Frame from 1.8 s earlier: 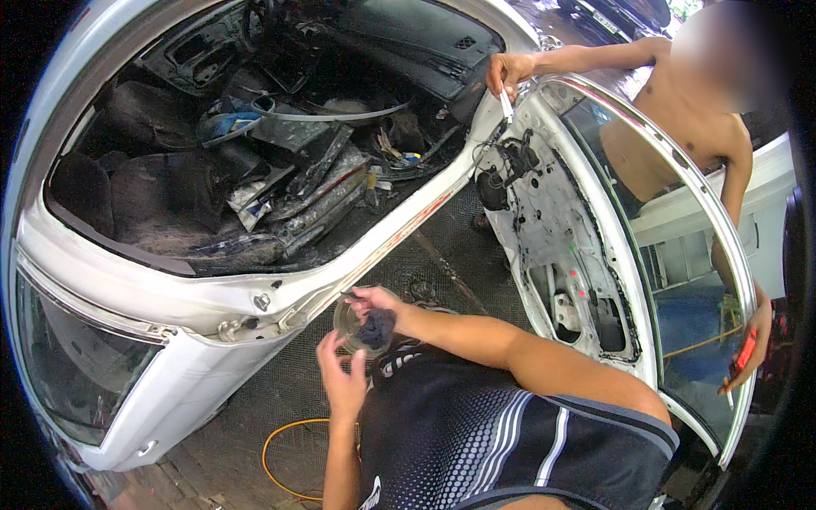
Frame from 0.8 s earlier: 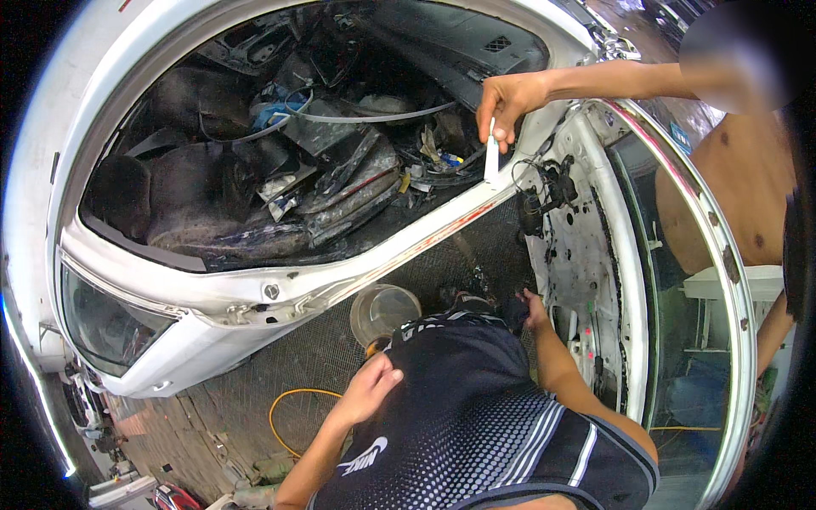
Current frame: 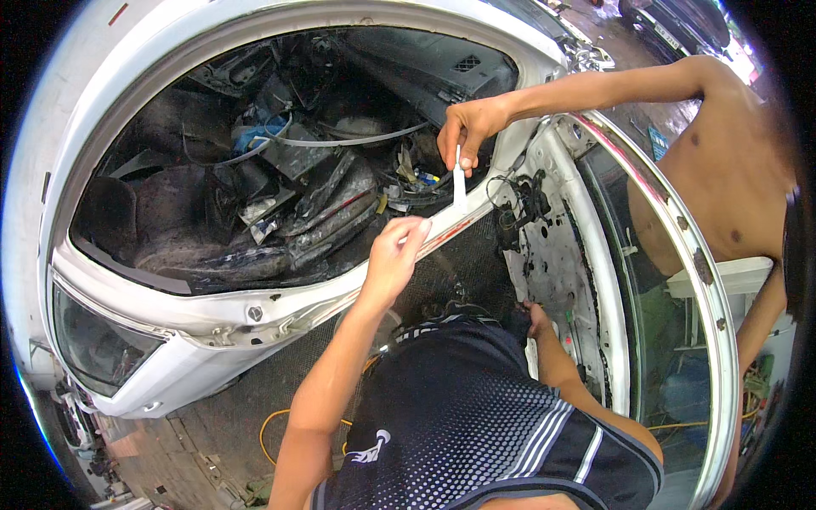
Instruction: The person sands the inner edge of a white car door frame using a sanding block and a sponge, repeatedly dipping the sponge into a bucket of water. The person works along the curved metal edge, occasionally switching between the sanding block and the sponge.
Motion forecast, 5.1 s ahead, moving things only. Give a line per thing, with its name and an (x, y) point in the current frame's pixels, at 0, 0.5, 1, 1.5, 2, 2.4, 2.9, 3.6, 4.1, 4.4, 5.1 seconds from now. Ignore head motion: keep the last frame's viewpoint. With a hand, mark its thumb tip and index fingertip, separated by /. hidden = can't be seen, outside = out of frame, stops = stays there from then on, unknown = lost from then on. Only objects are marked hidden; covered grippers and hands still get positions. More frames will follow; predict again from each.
bunch of white marker pens: (459, 181) (459, 181) (458, 189) (443, 217) (361, 320) (324, 441) outside outside outside outside outside
dark sponge: (518, 320) (519, 331) (521, 322) (527, 325) (481, 324) (438, 321) (381, 316) (309, 398) (314, 455) hidden hidden
left hand: (425, 227)/(426, 222) (450, 195)/(461, 209) (464, 204)/(473, 212) (453, 233)/(465, 238) (392, 312)/(403, 314) (345, 415)/(353, 411) outside/(406, 508) outside outside outside outside
right hand: (522, 300)/(510, 305) (525, 314)/(513, 321) (524, 304)/(513, 309) (526, 305)/(515, 311) (526, 286)/(519, 295) (475, 266)/(475, 273) (359, 314)/(373, 321) (305, 406)/(318, 403) (295, 463)/(310, 463) (351, 469)/(349, 459) (372, 508)/(375, 495)

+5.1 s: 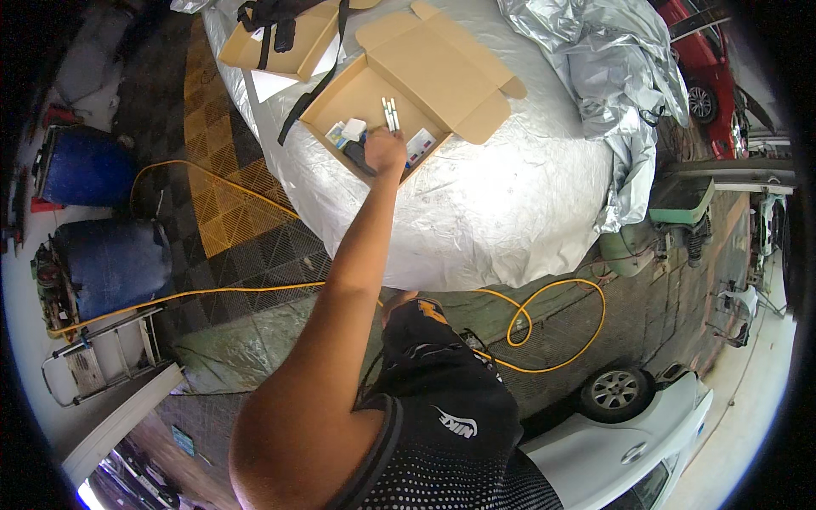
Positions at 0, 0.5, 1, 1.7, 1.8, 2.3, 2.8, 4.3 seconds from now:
dark sponge: hidden hidden (470, 455) (455, 474) (465, 478) (491, 498) outside (456, 504)
left hand: (402, 129)/(391, 137) (388, 249)/(380, 232) (373, 276)/(345, 265) (516, 331)/(518, 315) (534, 379)/(536, 367) (496, 502)/(491, 497) outside (453, 507)/(453, 503)
right hand: (520, 434)/(512, 428) (509, 429)/(499, 424) (485, 457)/(476, 447) (461, 495)/(462, 488) (469, 498)/(470, 491) outside outside outside/(449, 505)

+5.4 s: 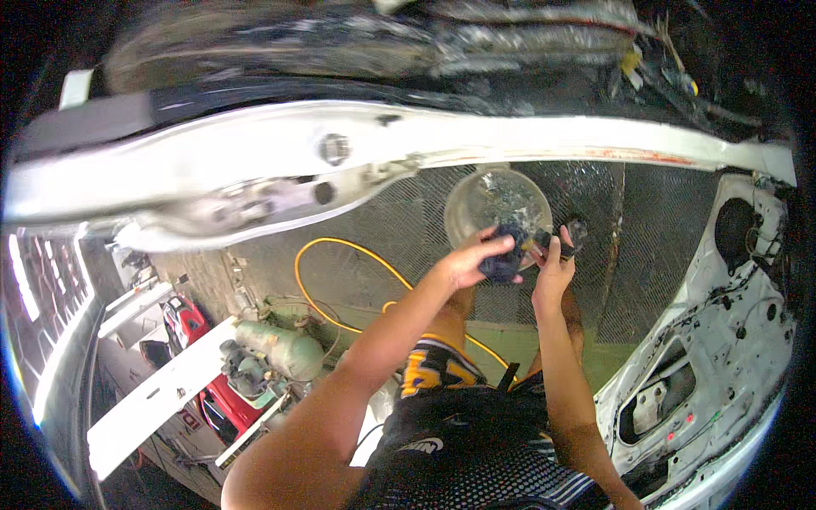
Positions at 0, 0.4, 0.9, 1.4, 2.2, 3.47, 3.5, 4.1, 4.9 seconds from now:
dark sponge: (502, 255) (236, 193) (214, 243) (452, 269) (186, 264) (183, 250) stops
small black sanding block: (552, 244) (271, 201) (342, 195) (328, 197) (303, 200) (314, 205) (312, 206) (351, 198) (312, 207)
left hand: (509, 240)/(519, 234) (238, 209)/(230, 188) (199, 276)/(202, 234) (464, 297)/(477, 256) (208, 241)/(186, 245) (201, 251)/(205, 248) (200, 253)/(203, 250) (203, 244)/(206, 242) (201, 240)/(205, 238)
right hand: (555, 236)/(557, 226) (263, 210)/(260, 184) (327, 194)/(334, 182) (458, 213)/(424, 188) (298, 203)/(303, 184) (293, 212)/(317, 175) (291, 218)/(312, 177) (344, 199)/(349, 194) (288, 219)/(304, 209)

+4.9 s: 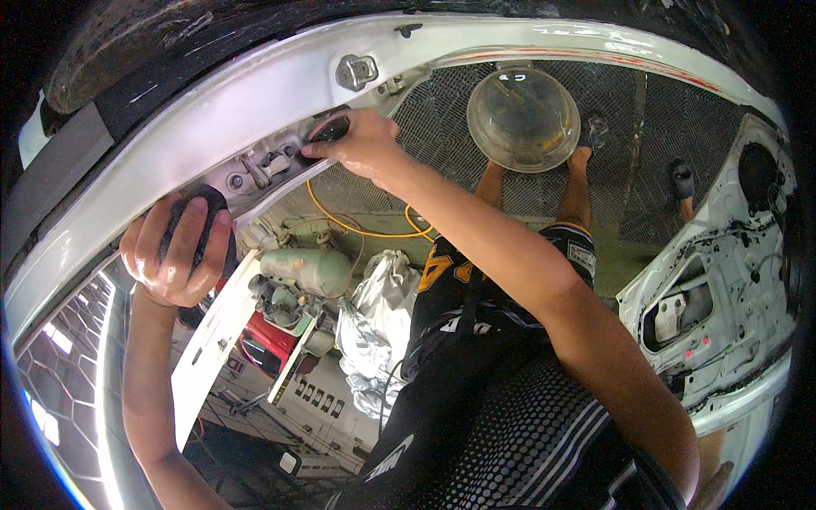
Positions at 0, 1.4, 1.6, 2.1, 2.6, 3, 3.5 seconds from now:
small black sanding block: (329, 131) (295, 142) (292, 144) (323, 121) (326, 141) (348, 133) (309, 151)
left hand: (218, 216)/(224, 216) (209, 220)/(217, 216) (211, 225)/(216, 219) (209, 221)/(217, 218) (215, 237)/(221, 233) (221, 235)/(231, 238) (215, 234)/(224, 241)
right hand: (304, 152)/(319, 135) (288, 146)/(289, 130) (292, 158)/(282, 141) (302, 154)/(292, 153) (328, 152)/(329, 153) (352, 139)/(358, 143) (321, 167)/(312, 155)

